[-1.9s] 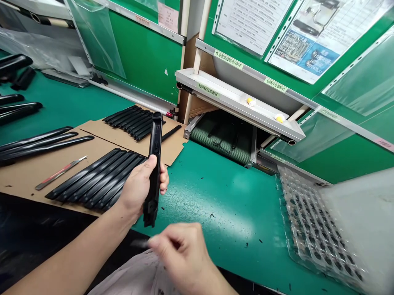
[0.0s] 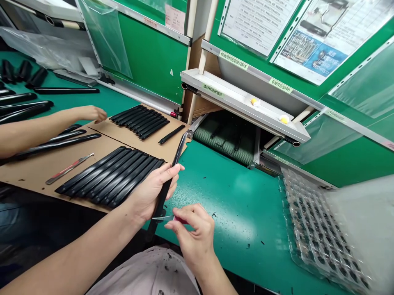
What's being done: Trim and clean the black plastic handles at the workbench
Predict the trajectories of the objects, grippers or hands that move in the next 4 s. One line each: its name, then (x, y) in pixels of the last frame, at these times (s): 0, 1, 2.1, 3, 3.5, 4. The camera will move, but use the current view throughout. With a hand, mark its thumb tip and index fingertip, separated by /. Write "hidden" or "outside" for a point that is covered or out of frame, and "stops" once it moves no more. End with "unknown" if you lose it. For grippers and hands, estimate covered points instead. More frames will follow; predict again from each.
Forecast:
long black plastic handle: (167, 182) (138, 189) (162, 180) (163, 183) (171, 183) hidden
pink-handled trimming knife: (180, 219) (200, 191) (186, 206) (180, 210) (198, 172) (217, 152)
left hand: (183, 165)/(182, 169) (173, 176)/(172, 180) (166, 158)/(171, 171) (170, 157)/(173, 171) (177, 165)/(176, 181) unknown
right hand: (167, 222)/(167, 214) (192, 184)/(191, 177) (141, 224)/(168, 214) (169, 210)/(169, 203) (189, 171)/(189, 165) (219, 144)/(205, 152)

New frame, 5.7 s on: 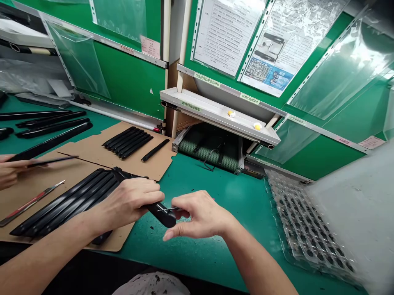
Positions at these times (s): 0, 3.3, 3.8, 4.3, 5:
long black plastic handle: (145, 198) hidden hidden (180, 172) (172, 170)
pink-handled trimming knife: (182, 211) hidden hidden (203, 205) (194, 198)

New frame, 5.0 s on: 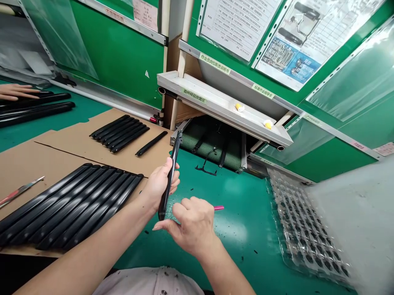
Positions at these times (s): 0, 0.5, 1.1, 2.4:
long black plastic handle: (171, 174) (170, 169) (173, 172) (145, 138)
pink-handled trimming knife: (197, 211) (194, 205) (196, 198) (205, 197)
left hand: (171, 157)/(178, 167) (170, 151)/(179, 161) (177, 153)/(180, 169) (161, 155)/(168, 155)
right hand: (151, 225)/(179, 223) (186, 199)/(174, 194) (182, 195)/(184, 198) (184, 195)/(189, 200)

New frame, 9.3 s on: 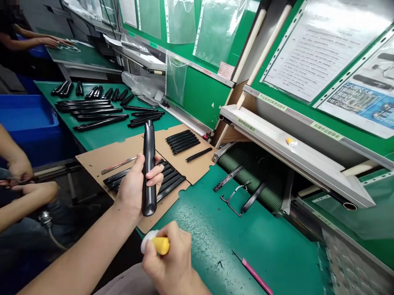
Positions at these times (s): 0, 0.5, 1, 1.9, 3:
long black plastic handle: (149, 168) (149, 169) (148, 171) (158, 184) (180, 215)
yellow applicator with white pad: (156, 244) (177, 207) (167, 229) (160, 245) (192, 222)
right hand: (153, 242)/(157, 246) (166, 214)/(171, 218) (168, 222)/(170, 230) (157, 244)/(162, 246) (186, 219)/(190, 220)

